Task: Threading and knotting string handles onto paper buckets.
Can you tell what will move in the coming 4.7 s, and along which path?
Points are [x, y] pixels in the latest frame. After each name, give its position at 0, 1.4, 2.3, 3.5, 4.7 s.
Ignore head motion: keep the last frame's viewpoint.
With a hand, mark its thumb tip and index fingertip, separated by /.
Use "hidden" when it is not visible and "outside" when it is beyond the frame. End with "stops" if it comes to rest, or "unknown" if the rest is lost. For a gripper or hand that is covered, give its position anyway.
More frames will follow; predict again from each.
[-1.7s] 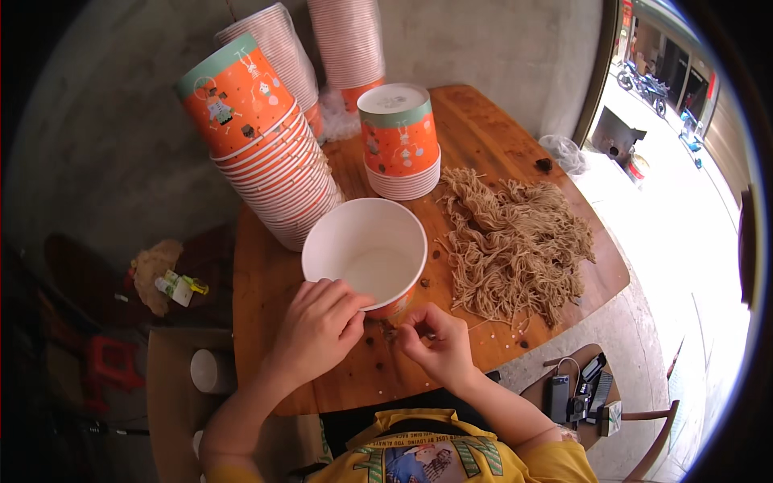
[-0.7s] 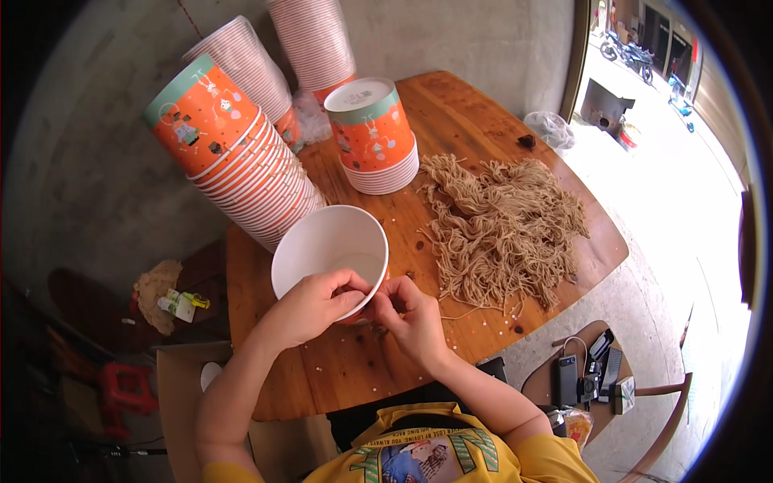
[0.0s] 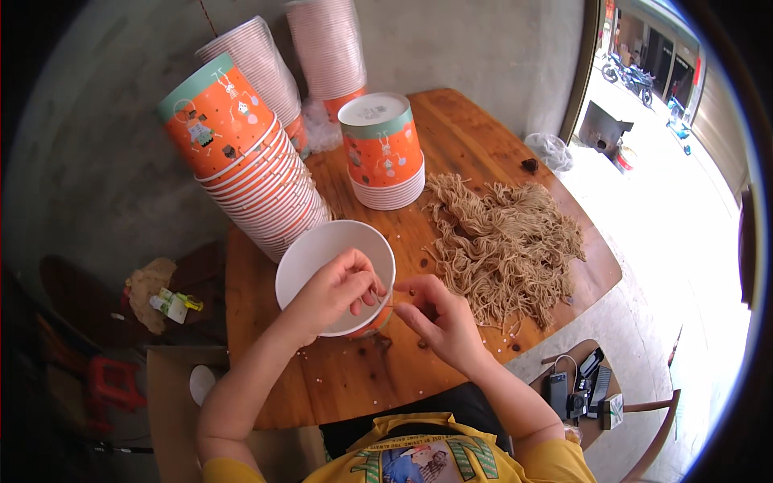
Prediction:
piece of tan twine: [393, 304] [398, 278] [382, 302] [395, 288] [407, 293]
left hand: [368, 274]/[370, 281] [395, 286]/[400, 284] [394, 279]/[400, 277] [390, 296]/[392, 284] [401, 295]/[399, 265]
right hand: [397, 307]/[403, 292] [413, 250]/[398, 253] [393, 300]/[403, 297] [401, 293]/[411, 289] [413, 293]/[419, 288]

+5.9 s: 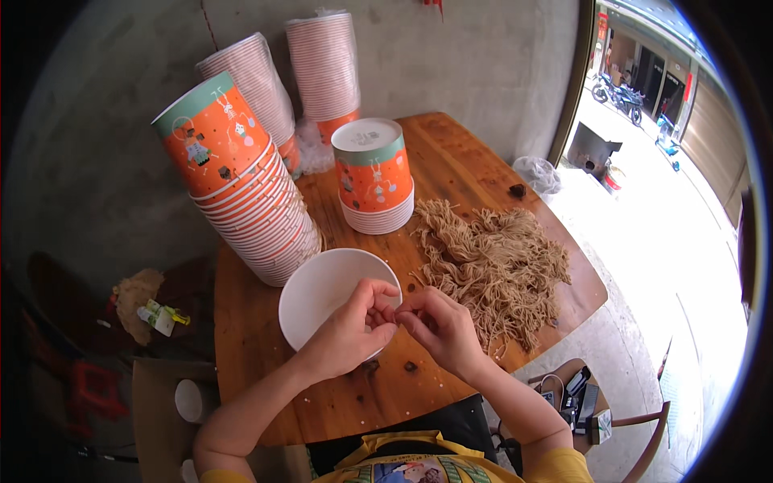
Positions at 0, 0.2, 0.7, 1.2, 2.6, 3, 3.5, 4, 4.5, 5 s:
orange paper bucket with white interior: [338, 303] [338, 303] [338, 303] [338, 303] [352, 291] [357, 290] [349, 293] [339, 302] [354, 296] [352, 293]
piece of tan twine: [396, 314] [400, 320] [399, 325] [396, 327] [351, 319] [351, 305] [411, 259] [394, 274] [390, 280] [396, 292]
left hand: [394, 320]/[391, 296] [391, 326]/[389, 305] [383, 323]/[381, 319] [385, 323]/[384, 319] [356, 330]/[345, 323] [356, 349]/[357, 340] [288, 317]/[295, 312] [278, 299]/[292, 295] outside [390, 332]/[382, 316]
right hand: [401, 320]/[406, 311] [407, 321]/[411, 314] [406, 332]/[409, 322] [397, 334]/[407, 327] [362, 314]/[361, 305] [364, 291]/[364, 282] [502, 235]/[491, 221] [509, 227]/[497, 227] [460, 271]/[446, 280] [455, 274]/[441, 279]

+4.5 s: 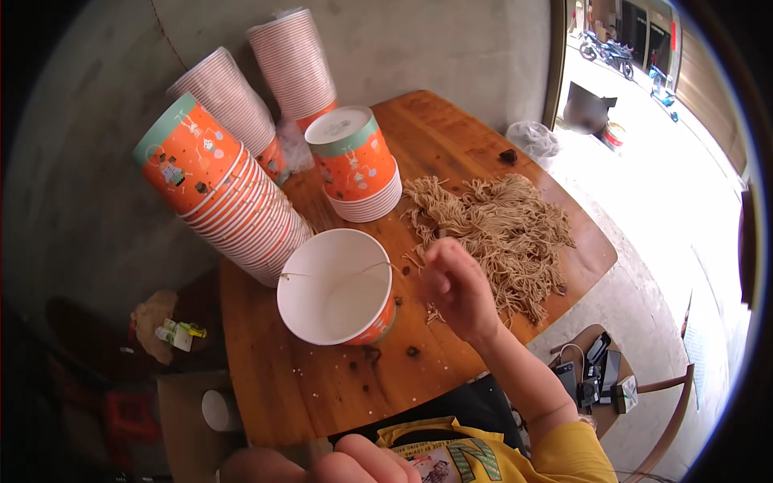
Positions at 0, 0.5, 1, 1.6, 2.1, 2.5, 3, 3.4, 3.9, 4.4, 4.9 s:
orange paper bucket with white interior: [337, 287] [335, 285] [324, 311] [336, 322] [368, 313] [332, 310] [314, 315] [312, 316] [316, 313] [323, 310] [325, 310]
piece of tan twine: [372, 267] [380, 278] [322, 339] [347, 350] [391, 346] [355, 316] [353, 266] [329, 263] [337, 260] [343, 255] [349, 268]
left hand: outside [379, 320]/[367, 304] [323, 350]/[330, 326] [346, 381]/[361, 356] [330, 386]/[342, 360] [354, 366]/[367, 339] [307, 339]/[319, 312] [303, 342]/[315, 318] [315, 338]/[332, 318] [331, 340]/[342, 319] [347, 345]/[351, 328]
right hand: [444, 248]/[431, 259] [440, 252]/[425, 259] [477, 369]/[448, 404] [488, 420]/[469, 453] [353, 475]/outside [439, 328]/[421, 336] [376, 320]/[368, 309] [351, 341]/[339, 332] [361, 349]/[351, 342] [366, 337]/[366, 330] [359, 337]/[363, 338]

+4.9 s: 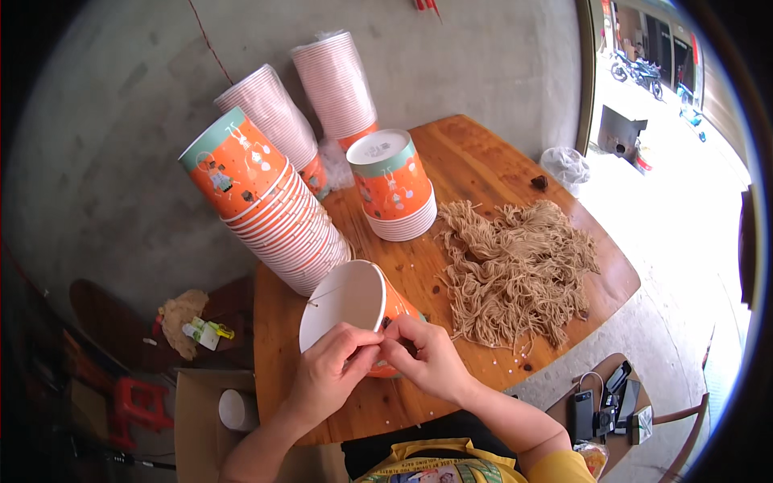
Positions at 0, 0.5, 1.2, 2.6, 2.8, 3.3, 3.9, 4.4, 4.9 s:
piece of tan twine: [382, 280] [376, 282] [376, 279] [423, 311] [425, 317] [428, 320] [440, 330] [433, 329] [419, 345]
left hand: [373, 351]/[379, 335] [367, 346]/[362, 333] [373, 348]/[376, 331] [413, 316]/[420, 316] [411, 332]/[421, 327] [417, 331]/[423, 327] [429, 327]/[435, 327] unknown
right hand: [385, 344]/[389, 346] [388, 339]/[391, 338] [390, 341]/[394, 336] [421, 307]/[414, 299] [424, 308]/[418, 300] [434, 313]/[424, 303] [425, 311]/[406, 296] [442, 331]/[451, 319] [433, 336]/[434, 334]

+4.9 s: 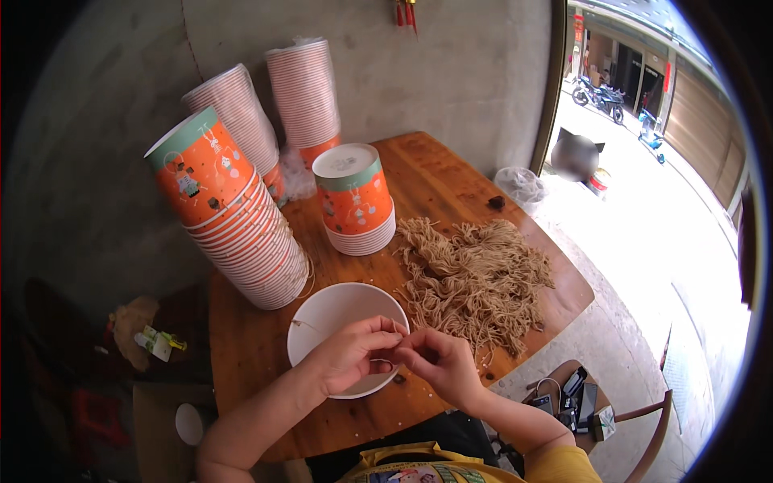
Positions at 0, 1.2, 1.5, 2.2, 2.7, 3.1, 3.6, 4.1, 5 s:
piece of tan twine: [388, 360] [371, 366] [370, 373] [366, 349] [359, 340] [359, 336] [355, 333] [355, 331] [363, 326]
left hand: [397, 333]/[404, 333] [372, 376]/[372, 357] [366, 389]/[371, 363] [365, 381]/[363, 348] [361, 375]/[381, 352] [350, 370]/[359, 343] [355, 371]/[349, 363] [350, 366]/[347, 358] [362, 362]/[355, 346]
right hand: [402, 350]/[402, 348] [389, 381]/[383, 373] [384, 381]/[380, 374] [377, 383]/[378, 370] [371, 375]/[375, 361] [369, 372]/[375, 364] [370, 372]/[374, 363] [368, 372]/[373, 364] [375, 365]/[382, 360]

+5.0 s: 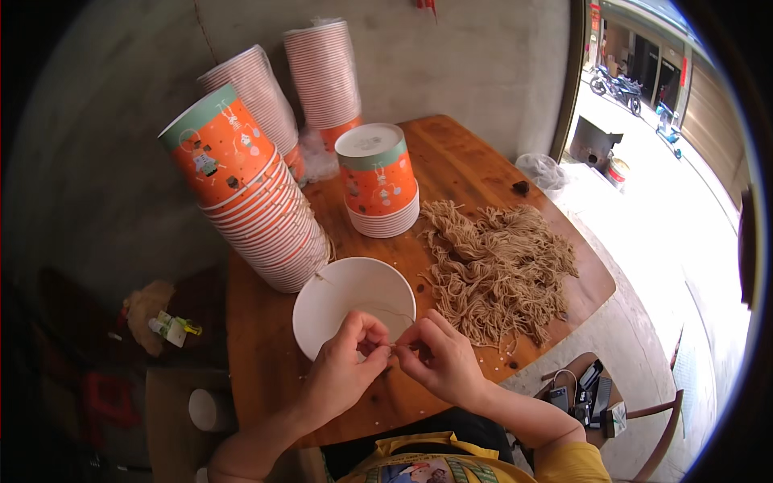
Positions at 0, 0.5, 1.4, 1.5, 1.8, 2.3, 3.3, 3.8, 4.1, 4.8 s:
piece of tan twine: [389, 309] [408, 315] [399, 332] [400, 331] [406, 340] [410, 346] [407, 342] [409, 337] [405, 339] [400, 340]
left hand: [386, 347]/[380, 330] [406, 346]/[399, 320] [412, 353]/[403, 326] [412, 353]/[403, 327] [410, 356]/[401, 333] [408, 356]/[400, 333] [402, 359]/[401, 336] [399, 358]/[397, 343] [394, 359]/[393, 344] [408, 370]/[407, 367]
right hand: [400, 351]/[407, 345] [419, 346]/[423, 339] [421, 356]/[419, 340] [420, 356]/[420, 341] [419, 351]/[418, 347] [422, 356]/[424, 347] [425, 364]/[425, 349] [430, 362]/[434, 352] [428, 368]/[431, 358] [428, 375]/[435, 369]

